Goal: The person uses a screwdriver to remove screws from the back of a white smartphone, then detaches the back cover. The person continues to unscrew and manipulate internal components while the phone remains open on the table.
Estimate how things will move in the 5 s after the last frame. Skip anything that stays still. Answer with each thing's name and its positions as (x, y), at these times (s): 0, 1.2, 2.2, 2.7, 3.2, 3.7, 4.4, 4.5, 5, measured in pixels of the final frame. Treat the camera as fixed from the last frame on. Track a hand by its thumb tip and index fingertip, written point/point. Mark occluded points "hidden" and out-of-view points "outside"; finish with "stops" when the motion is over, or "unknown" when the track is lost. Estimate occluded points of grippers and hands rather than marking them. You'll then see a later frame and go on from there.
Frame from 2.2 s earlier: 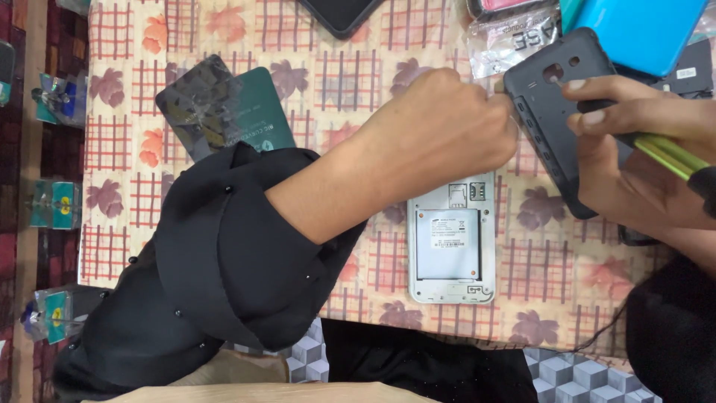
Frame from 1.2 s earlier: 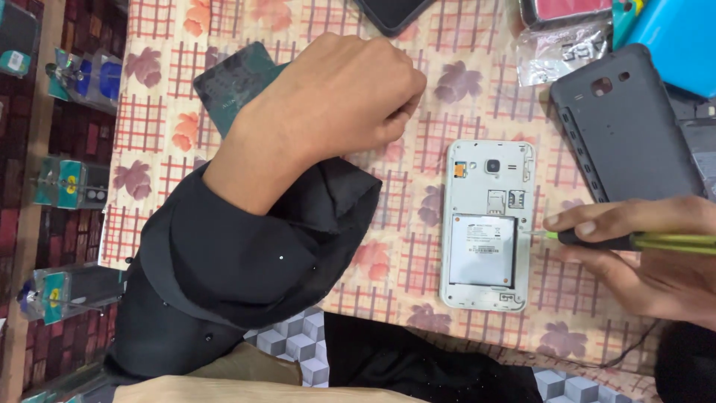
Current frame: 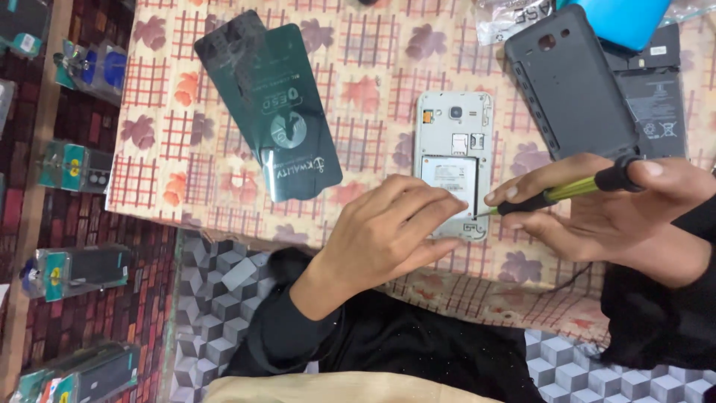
green and black screwdriver: (559, 193) (530, 244) (503, 247) (519, 219) (480, 207) (492, 200) (497, 213) (486, 204) (520, 219)
left hand: (459, 241)/(459, 201) (454, 251)/(469, 197) (441, 227)/(454, 185) (440, 209)/(452, 171) (444, 211)/(455, 167) (442, 215)/(453, 175) (444, 211)/(436, 193) stops
right hand: (561, 199)/(566, 180) (502, 260)/(518, 232) (550, 272)/(484, 238) (569, 220)/(495, 225) (516, 242)/(500, 218) (529, 240)/(505, 213) (510, 239)/(488, 215) (507, 234)/(498, 204) (557, 229)/(501, 226)

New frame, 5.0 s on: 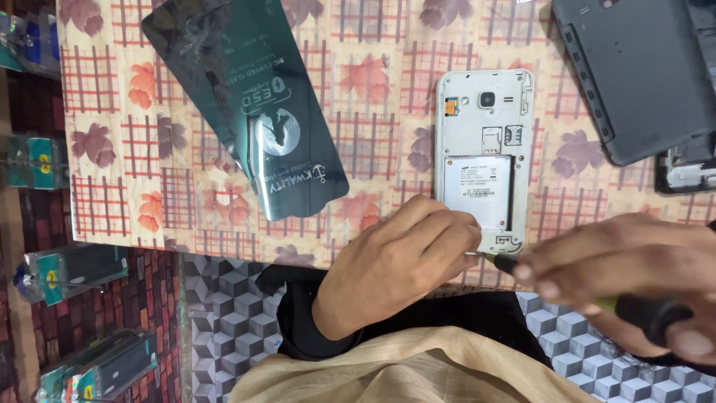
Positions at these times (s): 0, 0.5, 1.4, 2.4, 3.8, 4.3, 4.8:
green and black screwdriver: (582, 294) (561, 308) (569, 318) (568, 315) (647, 231) (605, 304) (583, 310)
left hand: (474, 259)/(466, 238) (477, 261)/(467, 239) (465, 265)/(479, 228) (458, 260)/(465, 239) (345, 71)/(352, 50) (464, 270)/(462, 237) (461, 268)/(453, 241)
right hand: (642, 329)/(552, 292) (641, 349)/(539, 285) (647, 369)/(547, 301) (610, 370)/(540, 315) (615, 242)/(634, 218) (545, 308)/(568, 290) (546, 317)/(548, 281)

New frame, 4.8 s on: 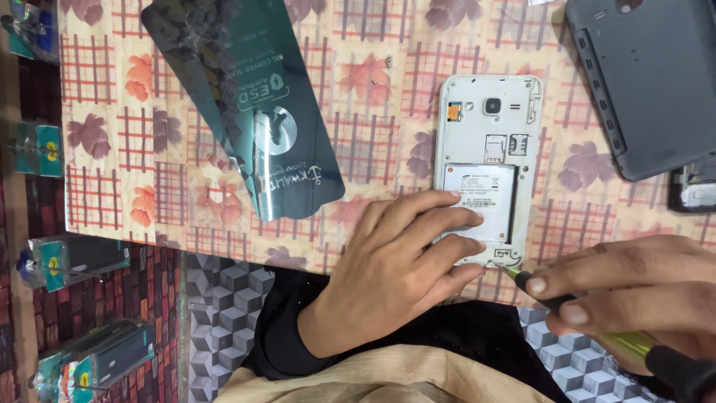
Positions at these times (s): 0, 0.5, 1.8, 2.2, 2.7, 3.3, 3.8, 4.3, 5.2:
green and black screwdriver: (604, 329) (603, 325) (583, 332) (580, 336) (586, 334) (602, 331) (601, 332) (603, 318) (599, 331)
right hand: (562, 334)/(568, 297) (580, 334)/(572, 300) (562, 341)/(569, 307) (570, 355)/(556, 322) (561, 351)/(564, 318) (578, 343)/(578, 321) (565, 348)/(587, 326) (559, 320)/(577, 301) (578, 344)/(583, 306)

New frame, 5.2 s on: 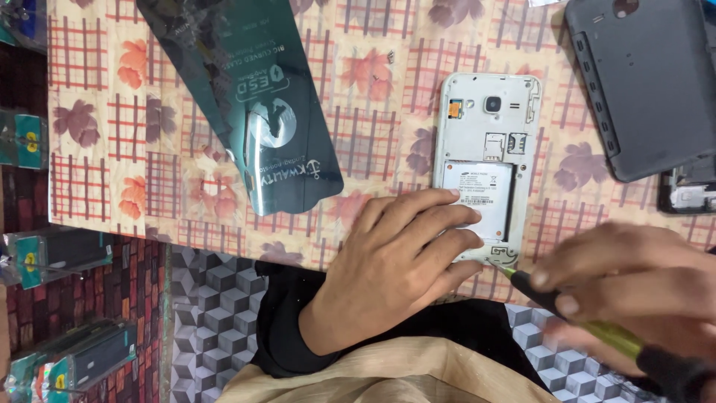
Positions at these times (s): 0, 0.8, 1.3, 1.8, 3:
green and black screwdriver: (593, 326) (676, 282) (682, 276) (670, 310) (626, 321)
left hand: (474, 272)/(468, 242) (478, 263)/(474, 255) (476, 259)/(473, 247) (346, 58)/(364, 33) (492, 259)/(496, 237)
right hand: (571, 338)/(578, 301) (647, 286)/(675, 283) (654, 265)/(679, 265) (612, 276)/(623, 282) (567, 325)/(581, 297)

